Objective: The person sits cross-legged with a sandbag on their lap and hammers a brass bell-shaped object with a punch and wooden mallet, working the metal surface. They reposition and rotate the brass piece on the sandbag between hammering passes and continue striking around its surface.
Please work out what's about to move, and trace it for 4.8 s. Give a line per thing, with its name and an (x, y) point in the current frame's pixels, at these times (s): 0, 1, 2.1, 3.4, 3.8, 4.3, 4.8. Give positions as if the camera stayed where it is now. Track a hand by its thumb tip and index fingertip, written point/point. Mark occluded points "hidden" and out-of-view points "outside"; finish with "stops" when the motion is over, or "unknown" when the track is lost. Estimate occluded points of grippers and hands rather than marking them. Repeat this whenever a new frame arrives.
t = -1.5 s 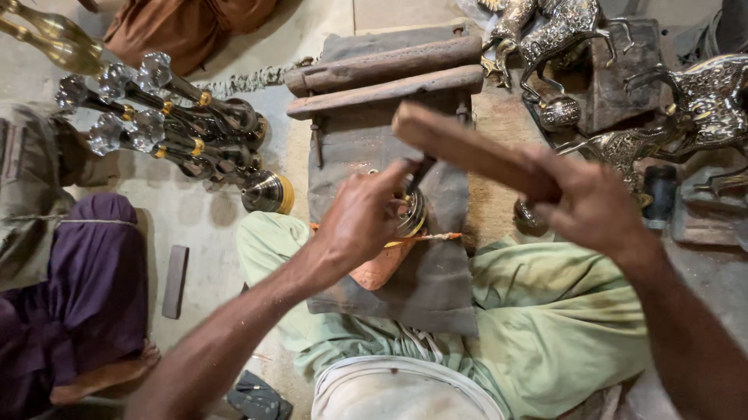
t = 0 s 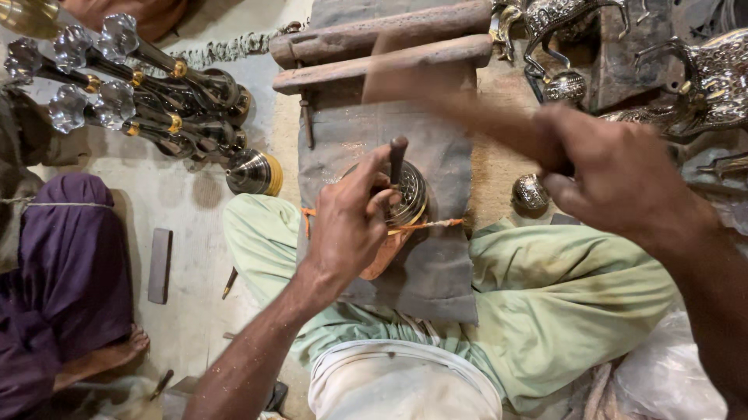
wooden mallet stick: (473, 111) (530, 203) (410, 140) (546, 226) (576, 263) (624, 246) (513, 184)
dark metal punch: (396, 166) (431, 184) (363, 188) (430, 189) (436, 216) (431, 214) (403, 185)
left hand: (386, 194)/(396, 146) (404, 206)/(436, 171) (372, 210)/(354, 170) (396, 215)/(433, 174) (393, 221)/(443, 202) (395, 219)/(439, 199) (376, 211)/(409, 166)
right hand: (559, 165)/(553, 113) (524, 243)/(553, 221) (501, 135)/(491, 104) (530, 254)/(566, 234) (515, 274)/(544, 272) (533, 262)/(551, 263) (563, 222)/(575, 172)

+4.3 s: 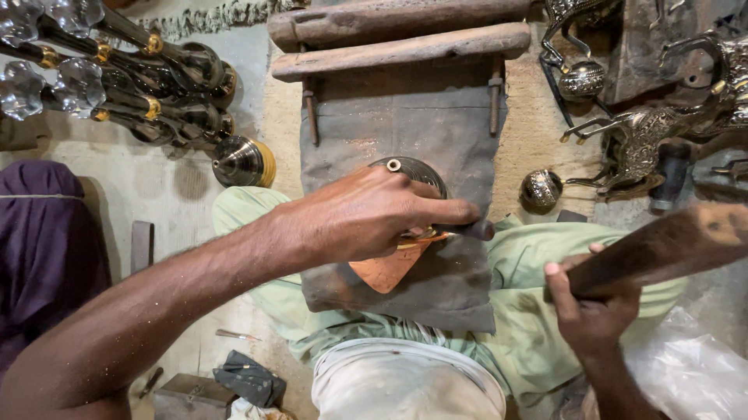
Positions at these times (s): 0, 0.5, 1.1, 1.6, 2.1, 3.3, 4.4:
wooden mallet stick: (649, 254) (539, 188) (468, 141) (535, 160) (555, 256) (513, 123) (630, 192)
dark metal punch: (464, 230) (433, 197) (372, 192) (419, 194) (452, 226) (374, 188) (418, 208)
left hand: (422, 233)/(473, 215) (400, 223)/(443, 178) (385, 219)/(364, 176) (375, 225)/(417, 172) (381, 261)/(457, 215) (375, 214)/(372, 164) (381, 225)/(417, 189)
right hand: (549, 266)/(569, 269) (591, 231)/(610, 180) (601, 161)/(569, 109) (587, 206)/(605, 151) (569, 271)/(591, 257) (594, 181)/(565, 125) (568, 268)/(605, 255)

